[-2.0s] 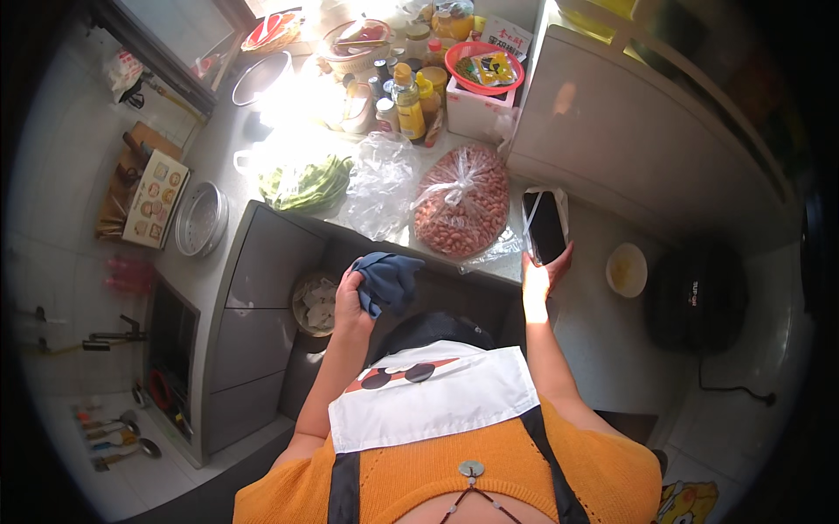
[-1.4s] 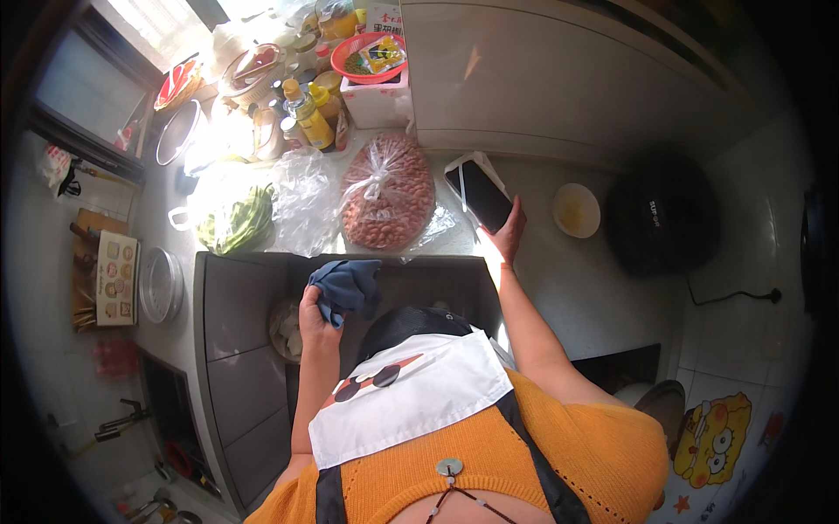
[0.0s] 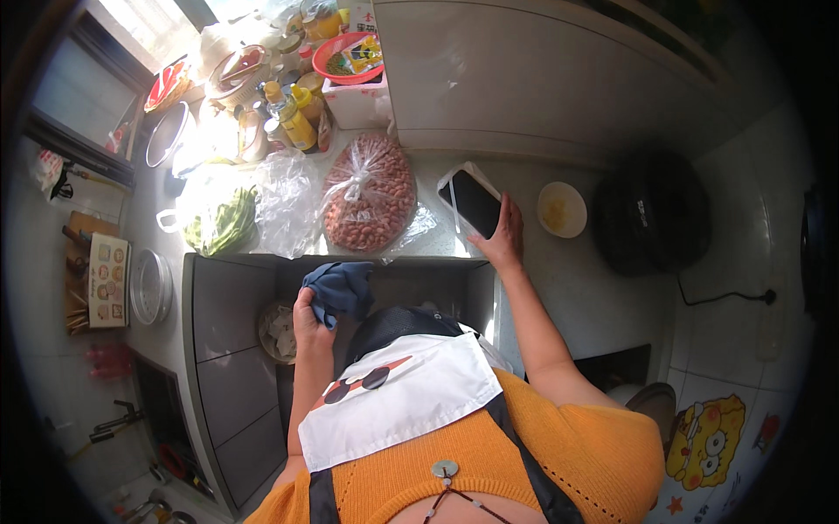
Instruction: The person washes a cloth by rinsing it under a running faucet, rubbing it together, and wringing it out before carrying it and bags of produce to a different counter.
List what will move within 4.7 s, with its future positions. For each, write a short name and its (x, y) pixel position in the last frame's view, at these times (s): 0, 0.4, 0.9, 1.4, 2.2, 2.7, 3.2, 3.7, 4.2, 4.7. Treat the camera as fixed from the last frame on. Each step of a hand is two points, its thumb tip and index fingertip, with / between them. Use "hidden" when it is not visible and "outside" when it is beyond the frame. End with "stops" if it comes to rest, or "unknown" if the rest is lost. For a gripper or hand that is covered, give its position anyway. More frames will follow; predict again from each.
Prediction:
blue cloth: (340, 288) (340, 280) (337, 278) (303, 278) (248, 295) (246, 277) (245, 284) (231, 287) (226, 304) (233, 400)
smartphone on a white box: (471, 202) (477, 201) (508, 213) (515, 214) (491, 218) stops
left hand: (310, 286)/(318, 276) (317, 279)/(318, 264) (313, 276)/(315, 262) (276, 277)/(285, 267) (224, 292)/(233, 282) (222, 276)/(231, 267) (220, 289)/(228, 276) (207, 295)/(213, 282) (203, 311)/(210, 295) (220, 411)/(219, 403)
right hand: (478, 235)/(508, 194) (493, 231)/(513, 193) (517, 239)/(541, 214) (512, 245)/(547, 217) (411, 244)/(423, 230) (419, 227)/(429, 230) (429, 232)/(436, 239) (389, 192)/(394, 198) (347, 190)/(346, 190) (238, 261)/(237, 262)

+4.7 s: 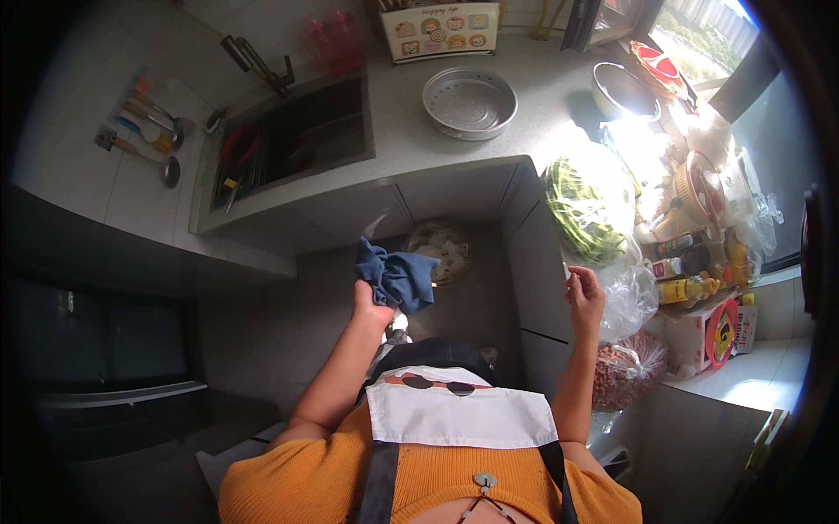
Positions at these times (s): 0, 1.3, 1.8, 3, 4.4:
blue cloth: (397, 276) (436, 185) (257, 232) (310, 101) (288, 115)
gray swivel faucet: (256, 63) (256, 63) (256, 63) (254, 52) (240, 48)
left hand: (372, 258)/(384, 256) (235, 226)/(244, 221) (195, 245)/(202, 240) (257, 146)/(262, 143) (272, 136)/(270, 132)
right hand: (573, 274)/(569, 270) (440, 177)/(440, 184) (263, 217)/(266, 222) (303, 81)/(300, 76) (295, 104)/(294, 103)

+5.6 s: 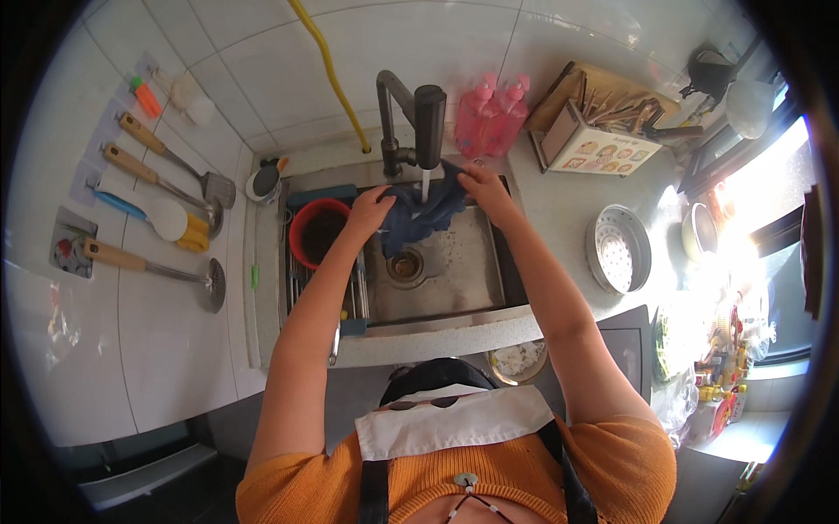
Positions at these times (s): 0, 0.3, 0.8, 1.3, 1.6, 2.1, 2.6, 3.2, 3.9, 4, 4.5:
blue cloth: (419, 212) (425, 221) (427, 211) (443, 219) (436, 202) (435, 213) (434, 211) (432, 217) (433, 222) (434, 225) (441, 212)
left hand: (392, 199)/(392, 190) (419, 206)/(418, 187) (420, 178)/(430, 180) (391, 220)/(393, 221) (398, 209)/(399, 210) (396, 185)/(416, 184) (415, 186)/(428, 190) (399, 181)/(408, 200) (407, 202)/(417, 195) (414, 197)/(421, 191) (410, 194)/(410, 184)
right hand: (459, 175)/(454, 176) (439, 175)/(431, 173) (447, 209)/(437, 216) (443, 209)/(449, 194) (437, 191)/(446, 183) (441, 201)/(446, 186) (432, 198)/(442, 187) (451, 200)/(460, 198) (468, 208)/(468, 203) (467, 206)/(466, 206) (464, 207)/(460, 193)

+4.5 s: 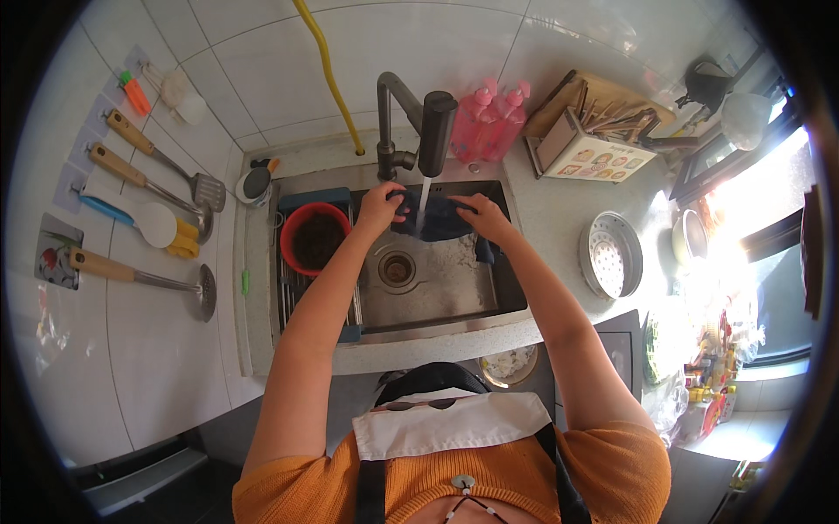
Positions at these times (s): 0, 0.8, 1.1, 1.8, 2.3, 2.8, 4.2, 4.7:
blue cloth: (437, 217) (443, 222) (442, 220) (421, 219) (422, 213) (421, 208) (428, 218) (425, 222)
left hand: (405, 199)/(404, 189) (403, 217)/(413, 218) (407, 211)/(403, 209) (438, 184)/(436, 187) (404, 196)/(399, 197) (398, 191)/(421, 190) (383, 177)/(387, 185) (416, 181)/(421, 182)
right hand: (459, 213)/(456, 198) (456, 166)/(442, 168) (469, 180)/(459, 181) (435, 239)/(437, 208) (439, 223)/(444, 203) (432, 189)/(433, 177) (437, 210)/(444, 194) (437, 245)/(445, 229)

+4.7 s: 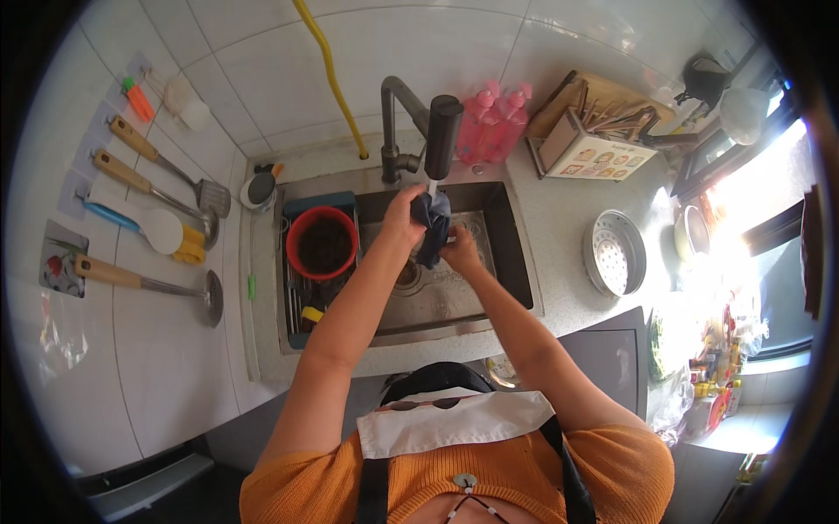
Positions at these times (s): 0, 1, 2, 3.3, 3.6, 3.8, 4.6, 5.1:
blue cloth: (431, 224) (445, 219) (449, 210) (451, 212) (453, 216) (434, 223) stops
left hand: (421, 183)/(427, 185) (403, 219)/(403, 220) (418, 214)/(429, 216) (413, 203)/(427, 203) (407, 200)/(419, 207) (411, 197)/(427, 202) (415, 210)/(412, 224) (403, 210)/(403, 226)
right hand: (443, 247)/(450, 231) (488, 183)/(481, 191) (465, 168)/(451, 177) (472, 177)/(455, 178) (480, 203)/(479, 195) (466, 217)/(470, 193) (445, 214)/(457, 203) (442, 207)/(455, 201)

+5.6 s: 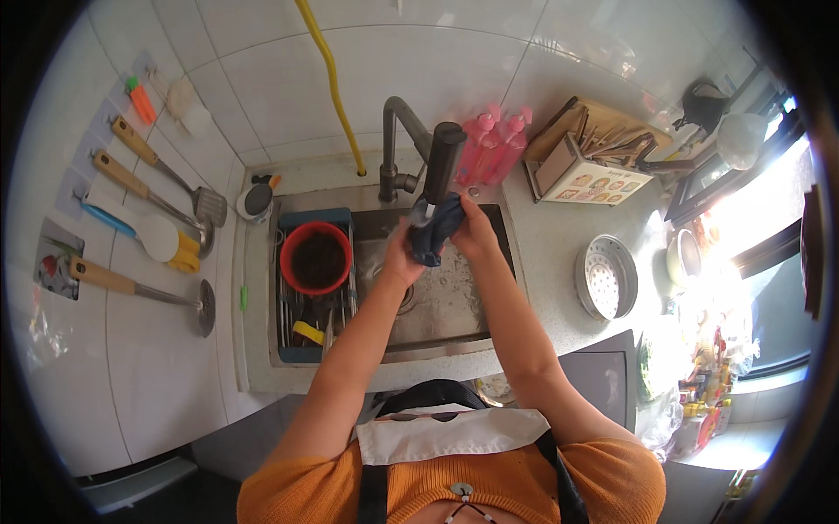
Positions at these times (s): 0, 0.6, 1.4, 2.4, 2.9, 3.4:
blue cloth: (434, 228) (434, 230) (437, 236) (445, 231) (479, 163) (477, 159)
left hand: (405, 217)/(423, 214) (417, 203)/(430, 210) (396, 205)/(411, 208) (431, 210)/(449, 207) (472, 141)/(479, 144) (461, 139)/(478, 135)
right hand: (465, 194)/(453, 191) (421, 223)/(431, 215) (448, 226)/(451, 211) (469, 203)/(469, 198) (482, 112)/(475, 104) (485, 110)/(480, 99)

